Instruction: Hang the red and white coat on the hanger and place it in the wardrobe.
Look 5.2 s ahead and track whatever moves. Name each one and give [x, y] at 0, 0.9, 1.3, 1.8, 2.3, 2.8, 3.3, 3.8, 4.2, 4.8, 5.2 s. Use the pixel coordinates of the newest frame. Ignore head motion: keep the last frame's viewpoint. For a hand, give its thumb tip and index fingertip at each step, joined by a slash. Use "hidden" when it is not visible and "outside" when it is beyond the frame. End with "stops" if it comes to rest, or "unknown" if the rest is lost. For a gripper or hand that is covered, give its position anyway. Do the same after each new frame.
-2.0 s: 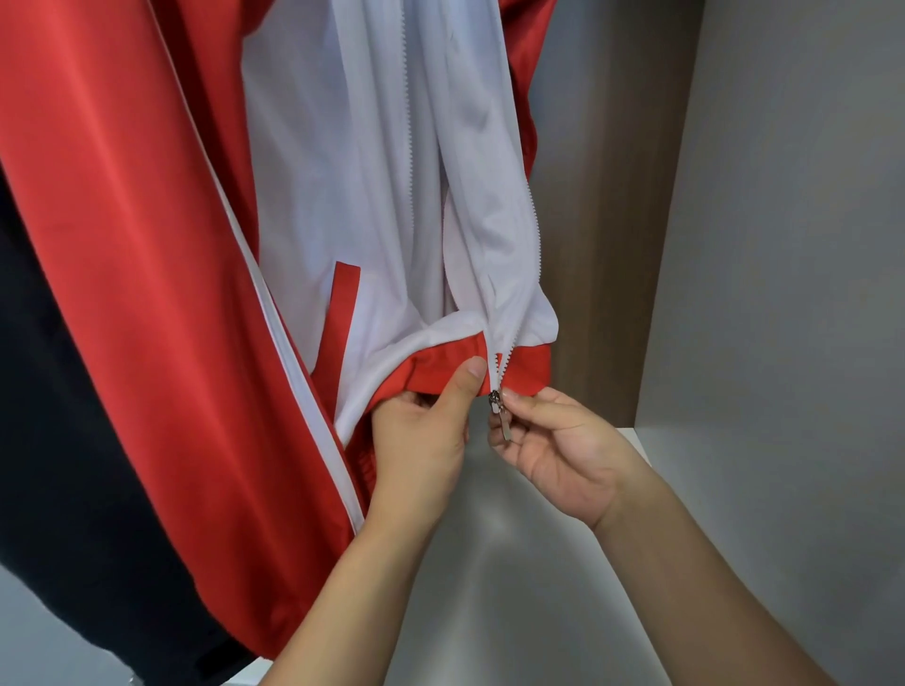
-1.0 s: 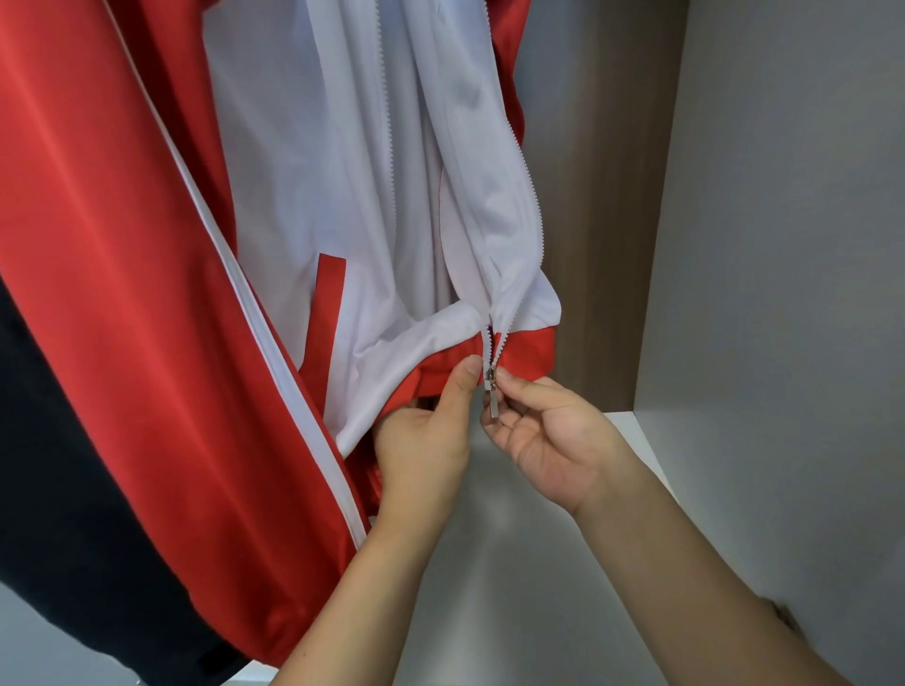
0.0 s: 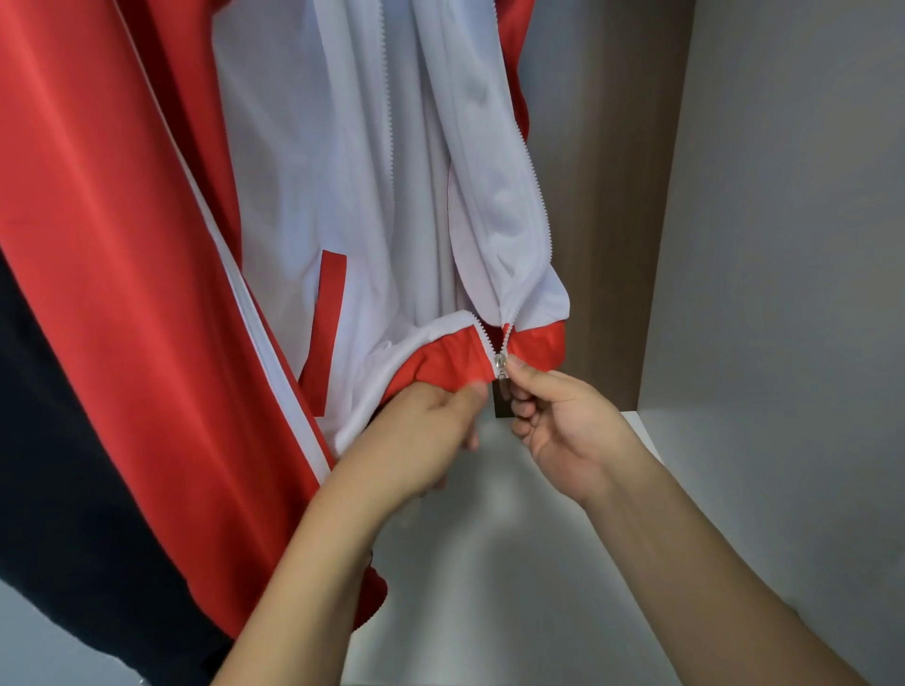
red and white jacket: [332, 161] [340, 165] [339, 164] [345, 145] [352, 138] [347, 139] [357, 147] [347, 156] [356, 161] stops
left hand: [482, 382]/[472, 445] [498, 391]/[482, 402] [489, 392]/[475, 407] [487, 336]/[472, 350] [506, 337]/[496, 332] [494, 339]/[489, 346] [490, 331]/[492, 344] [476, 363]/[492, 350] [488, 354]/[492, 347] [496, 365]/[488, 382] [493, 361]/[487, 377]
right hand: [501, 359]/[515, 374] [503, 375]/[536, 392] [506, 367]/[535, 392] [491, 372]/[481, 381] [519, 359]/[515, 377] [508, 383]/[529, 411] [534, 351]/[537, 376] [511, 373]/[514, 386] [509, 361]/[508, 380] [510, 355]/[511, 375] [508, 380]/[511, 397]

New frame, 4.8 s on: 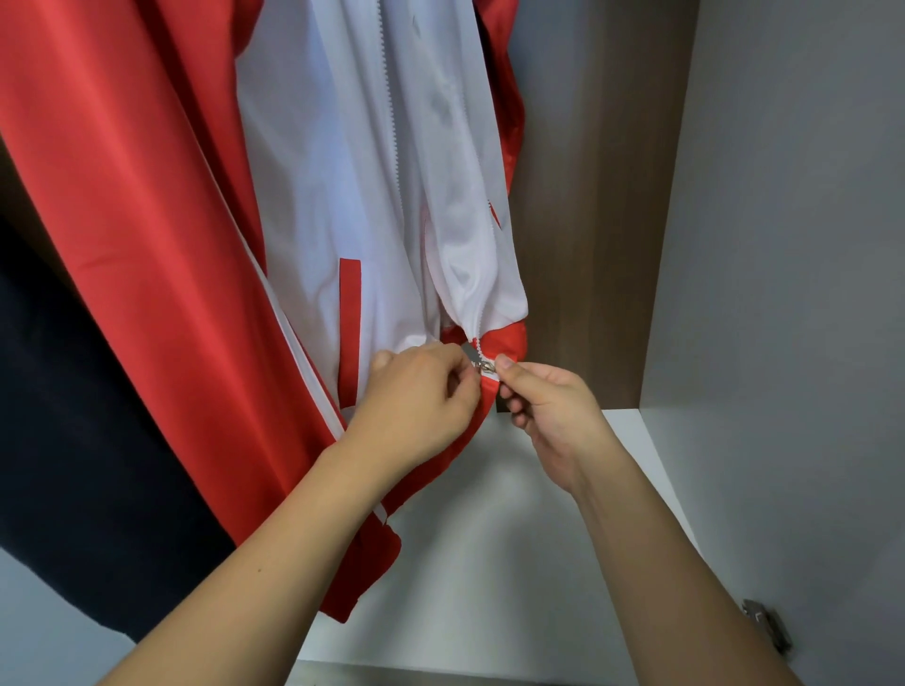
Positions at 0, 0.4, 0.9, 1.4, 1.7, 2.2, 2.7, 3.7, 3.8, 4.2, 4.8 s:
left hand: [478, 367]/[470, 383] [476, 363]/[470, 378] [465, 371]/[456, 370] [475, 354]/[468, 381] [484, 383]/[477, 407] [492, 391]/[480, 410] [494, 401]/[480, 414] [513, 363]/[475, 375] [519, 363]/[480, 377] [491, 361]/[475, 372] [502, 367]/[473, 381]
right hand: [494, 357]/[494, 377] [492, 381]/[493, 398] [495, 380]/[506, 410] [495, 384]/[504, 402] [499, 382]/[510, 403] [501, 382]/[512, 402] [502, 385]/[511, 401] [522, 380]/[527, 402] [527, 379]/[530, 402] [512, 368]/[521, 392] [510, 379]/[533, 409]

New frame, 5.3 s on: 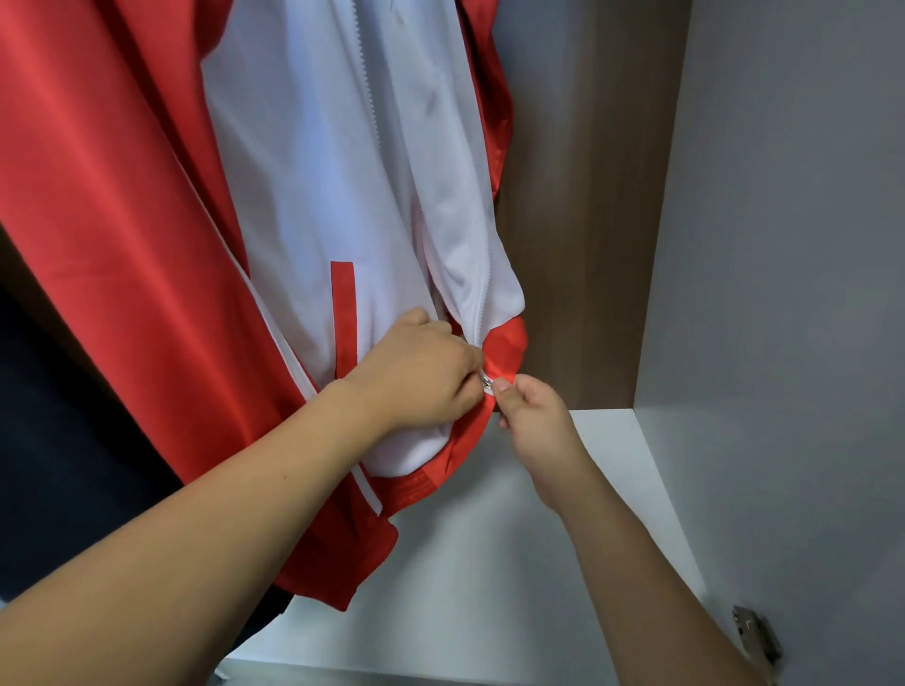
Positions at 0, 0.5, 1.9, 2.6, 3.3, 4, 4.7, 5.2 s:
red and white jacket: [328, 170] [319, 165] [301, 165] [300, 171] [329, 189] [323, 186] [291, 185] [290, 187]
left hand: [480, 367]/[451, 378] [473, 324]/[451, 339] [446, 389]/[442, 401] [418, 385]/[422, 411] [445, 352]/[442, 372] [427, 385]/[418, 395] [391, 415]/[344, 428] [402, 347]/[393, 360]
right hand: [495, 378]/[489, 411] [495, 385]/[492, 402] [466, 361]/[450, 378] [498, 379]/[489, 379] [471, 346]/[480, 359] [448, 349]/[449, 341] [477, 342]/[487, 364] [464, 355]/[488, 364]

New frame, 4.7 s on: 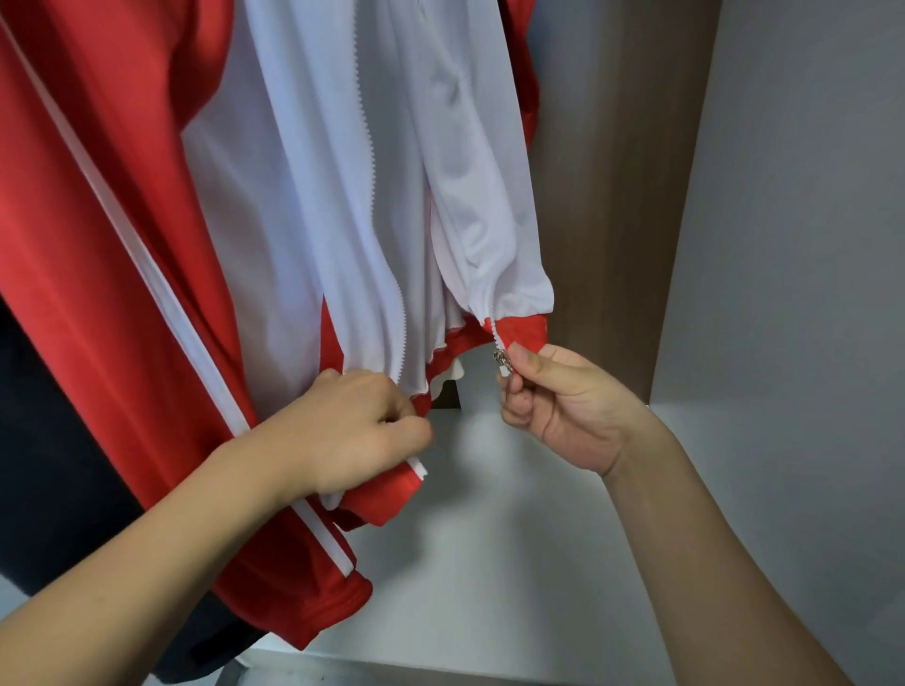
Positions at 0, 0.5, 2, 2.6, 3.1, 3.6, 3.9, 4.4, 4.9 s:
red and white jacket: [318, 191] [321, 194] [342, 195] [341, 186] [346, 186] [341, 183] [341, 180] [328, 156] [318, 106]
left hand: [419, 424]/[371, 435] [433, 357]/[422, 370] [448, 366]/[450, 384] [487, 428]/[444, 403] [471, 393]/[466, 390] [457, 361]/[455, 387] [401, 308]/[402, 324] [437, 188]/[433, 179] outside
right hand: [505, 349]/[514, 371] [493, 363]/[518, 374] [461, 372]/[483, 405] [474, 366]/[514, 378] [504, 352]/[499, 370] [470, 396]/[485, 407] [502, 405]/[511, 414] [496, 337]/[529, 344] [469, 180]/[480, 184]

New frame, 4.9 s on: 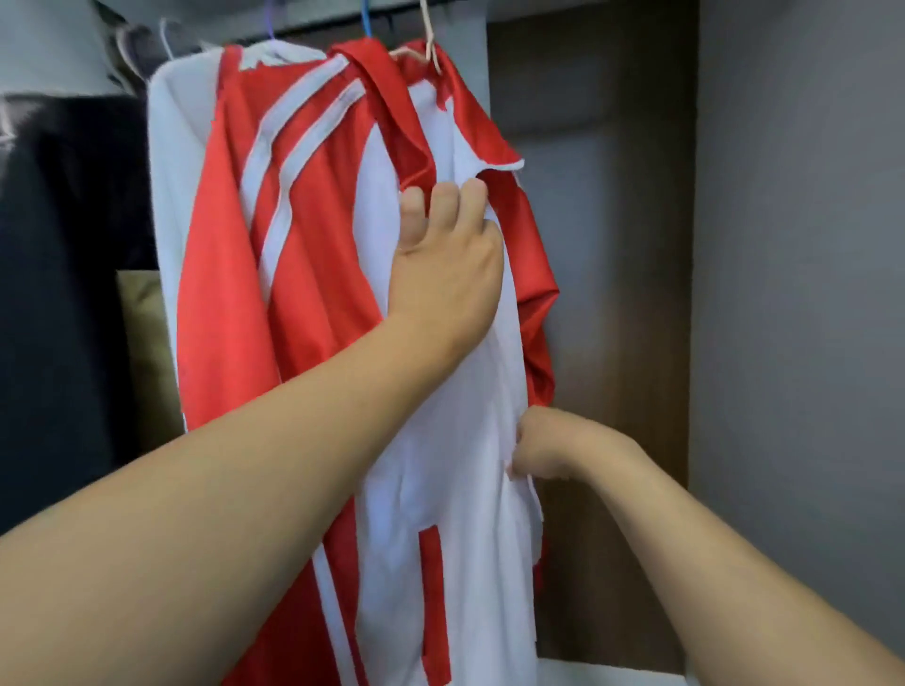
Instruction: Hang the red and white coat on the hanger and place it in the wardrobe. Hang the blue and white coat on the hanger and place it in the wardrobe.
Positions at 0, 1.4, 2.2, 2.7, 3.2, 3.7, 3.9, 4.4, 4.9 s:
red and white jacket: [403, 410] [450, 441] [448, 466] [434, 457] [504, 251] stops
left hand: [467, 254]/[465, 242] [462, 34]/[465, 61] outside/[421, 6] outside unknown
right hand: [507, 464]/[515, 464] [426, 163]/[438, 164] [501, 78]/[517, 110] outside unknown

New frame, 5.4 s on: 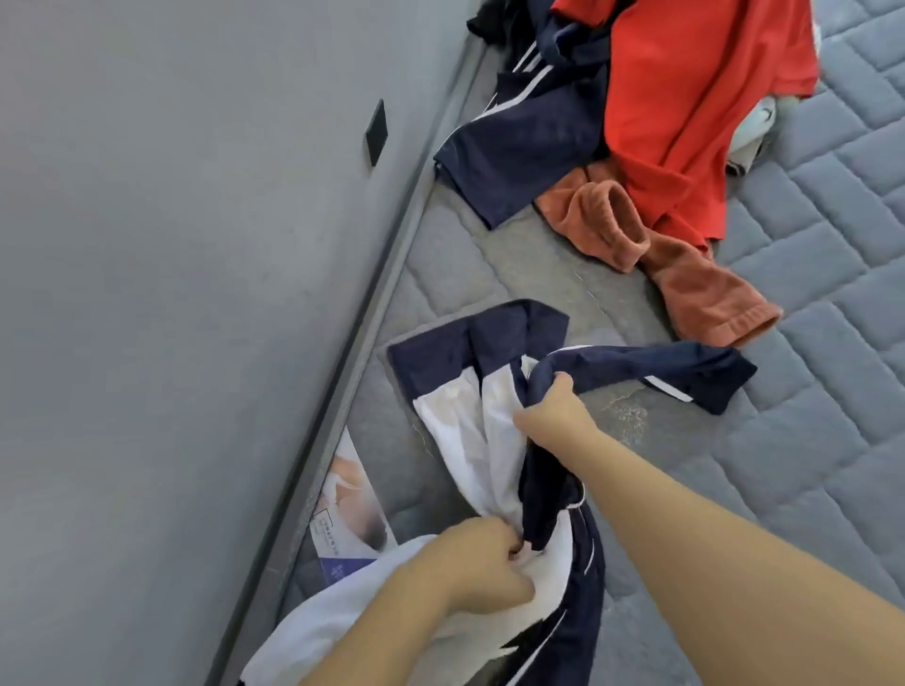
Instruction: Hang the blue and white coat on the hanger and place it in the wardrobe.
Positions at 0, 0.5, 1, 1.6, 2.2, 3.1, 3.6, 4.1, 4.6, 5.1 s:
navy blue and white jacket: [509, 488] [743, 597] hidden hidden hidden hidden hidden hidden hidden hidden
left hand: [522, 572]/[501, 573] [700, 484]/[708, 475] unknown
right hand: [517, 415]/[553, 386] outside/[886, 538] unknown

